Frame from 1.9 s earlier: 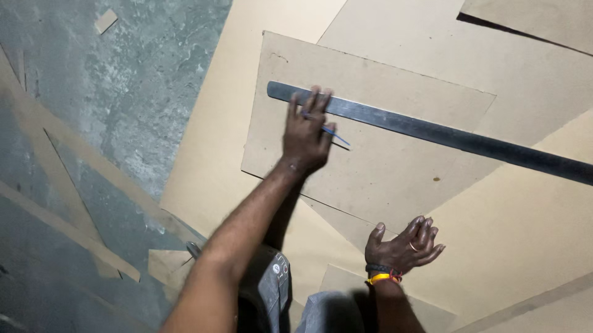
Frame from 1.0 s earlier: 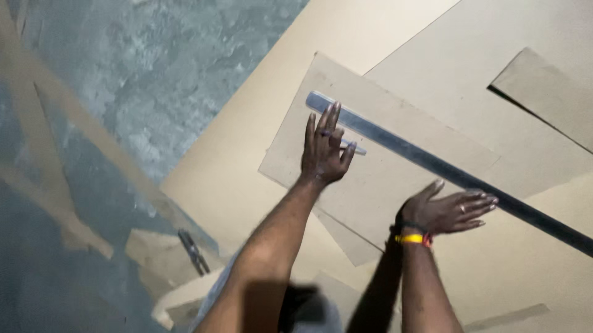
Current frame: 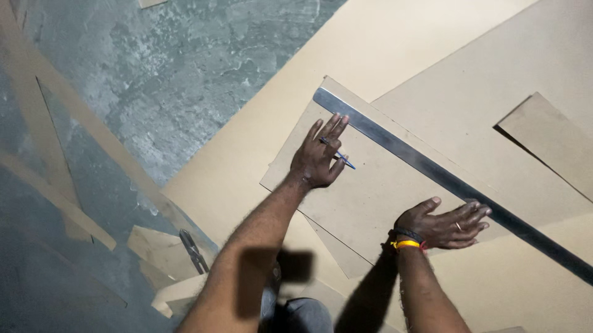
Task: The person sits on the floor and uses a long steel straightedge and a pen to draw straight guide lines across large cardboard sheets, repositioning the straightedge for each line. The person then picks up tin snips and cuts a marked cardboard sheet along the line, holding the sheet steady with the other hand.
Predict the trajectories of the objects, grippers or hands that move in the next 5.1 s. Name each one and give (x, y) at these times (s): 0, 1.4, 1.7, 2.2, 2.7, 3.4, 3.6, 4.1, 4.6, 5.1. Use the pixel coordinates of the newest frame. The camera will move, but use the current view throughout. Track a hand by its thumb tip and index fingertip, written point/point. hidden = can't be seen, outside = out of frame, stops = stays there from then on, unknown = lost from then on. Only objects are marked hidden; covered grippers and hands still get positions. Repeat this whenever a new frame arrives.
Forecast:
long steel straightedge: (477, 199) (461, 190) (459, 187) (468, 191) (472, 192) (472, 192) (471, 191) (471, 191) (462, 186) (459, 185)
blue pen: (338, 154) (322, 144) (310, 113) stops
left hand: (343, 156)/(336, 148) (340, 142)/(324, 130) (328, 100)/(309, 91) (332, 101)/(312, 95) (331, 100)/(313, 99) (332, 101)/(314, 101) (332, 100)/(315, 101) (333, 102)/(316, 99) (334, 100)/(312, 94) (337, 101)/(317, 87)

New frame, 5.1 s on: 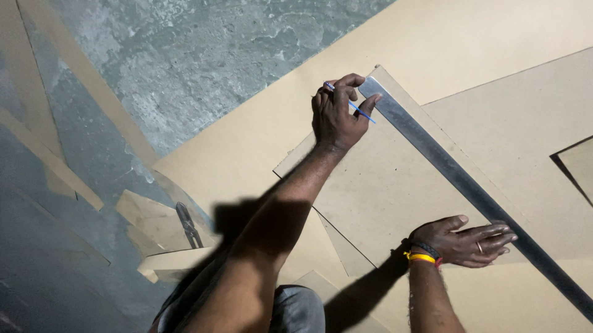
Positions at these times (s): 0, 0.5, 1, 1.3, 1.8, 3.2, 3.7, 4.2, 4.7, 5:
long steel straightedge: (494, 214) (493, 212) (492, 211) (493, 212) (494, 213) (529, 248) (514, 241) (501, 228) (489, 212) (492, 214)
blue pen: (350, 103) (352, 108) (350, 108) (348, 108) (349, 109) (336, 108) (331, 107) (330, 104) (342, 104) (345, 106)
left hand: (379, 99)/(361, 79) (379, 99)/(357, 94) (379, 98)/(359, 82) (379, 99)/(359, 83) (379, 101)/(361, 85) (370, 101)/(343, 100) (365, 98)/(338, 98) (360, 98)/(338, 86) (374, 100)/(350, 88) (375, 101)/(353, 86)
right hand: (470, 215)/(507, 226) (470, 216)/(508, 225) (471, 217)/(509, 224) (468, 217)/(508, 226) (469, 217)/(509, 227) (454, 221)/(504, 231) (450, 222)/(498, 230) (454, 220)/(500, 232) (467, 218)/(499, 228) (466, 218)/(497, 229)

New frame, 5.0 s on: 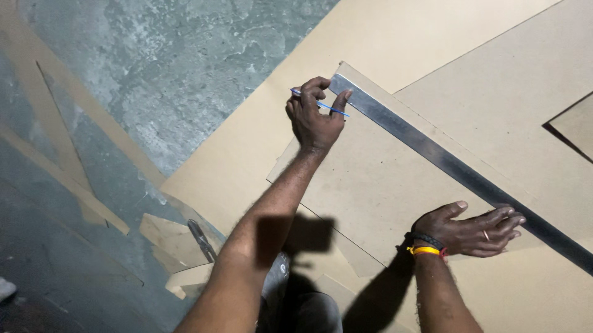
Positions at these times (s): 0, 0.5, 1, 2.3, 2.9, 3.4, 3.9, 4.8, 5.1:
long steel straightedge: (489, 192) (507, 204) (522, 217) (518, 219) (514, 218) stops
blue pen: (321, 104) (318, 105) (311, 105) (457, 181) (459, 189) stops
left hand: (349, 94)/(324, 83) (349, 95)/(324, 86) (343, 94)/(320, 95) (483, 186)/(489, 179) (485, 188)/(491, 184) stops
right hand: (469, 201)/(508, 209) (470, 203)/(512, 208) (454, 205)/(507, 209) (452, 201)/(499, 208) (451, 201)/(495, 205) stops

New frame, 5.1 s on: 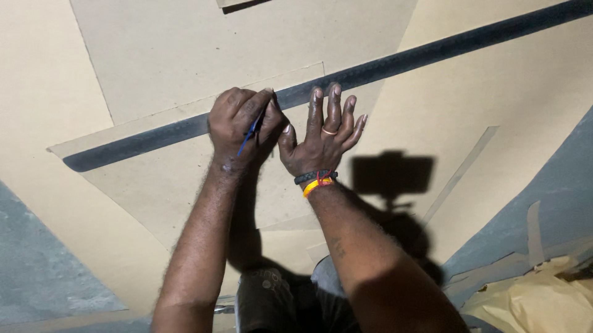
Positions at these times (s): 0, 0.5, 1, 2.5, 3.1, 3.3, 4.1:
long steel straightedge: (341, 80) (340, 81) (335, 81) (331, 199) (324, 202) (323, 203) (326, 177)
blue pen: (253, 128) (216, 165) (160, 183) (221, 247) (219, 247) (221, 245) (192, 255)
left hand: (273, 99)/(269, 91) (211, 130)/(210, 112) (163, 167)/(158, 160) (215, 239)/(211, 237) (215, 239)/(209, 236) (214, 238)/(210, 233) (191, 242)/(173, 251)
right hand: (289, 121)/(316, 89) (289, 121)/(317, 89) (289, 119)/(318, 83) (317, 200)/(335, 175) stops

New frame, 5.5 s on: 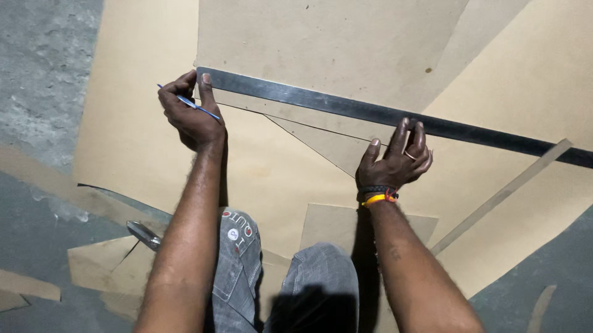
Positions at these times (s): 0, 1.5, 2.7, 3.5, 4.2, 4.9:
long steel straightedge: (417, 122) (401, 119) (420, 126) (415, 126) stops
blue pen: (188, 102) (191, 97) (290, 121) (350, 119) stops
left hand: (206, 77)/(189, 84) (208, 74)/(186, 76) (336, 129)/(325, 108) (371, 113)/(373, 115) (372, 113)/(372, 108) (371, 112)/(377, 117)
right hand: (374, 141)/(405, 120) (374, 145)/(399, 121) (369, 144)/(393, 119) (367, 144)/(389, 122) stops

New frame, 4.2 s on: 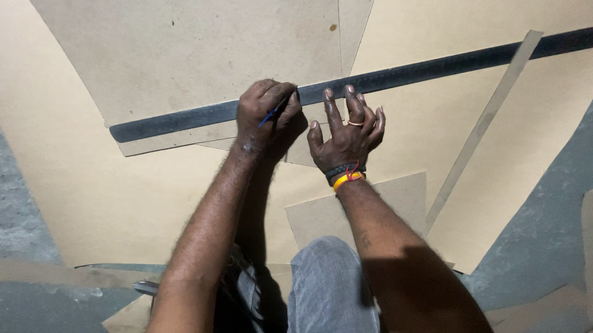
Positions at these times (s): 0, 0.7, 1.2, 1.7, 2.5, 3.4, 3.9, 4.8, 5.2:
long steel straightedge: (355, 84) (354, 85) (359, 82) (375, 77) (343, 25) (327, 25) (330, 19) (323, 24) (320, 28)
blue pen: (276, 108) (277, 109) (268, 109) (275, 89) (240, 166) (230, 189) stops
rectangular cardboard sheet with a dark spot: (206, 51) (206, 51) (206, 51) (206, 51) (204, 1) (218, 32) stops
left hand: (295, 93)/(293, 88) (292, 93)/(298, 96) (281, 109)/(276, 88) (276, 111)/(271, 98) (254, 153)/(239, 140) (248, 177)/(237, 178) stops
right hand: (316, 123)/(326, 92) (316, 123)/(326, 93) (316, 126)/(329, 92) (303, 110)/(343, 97) (328, 109)/(345, 98) (326, 40)/outside (327, 42)/outside (329, 44)/outside (327, 45)/outside

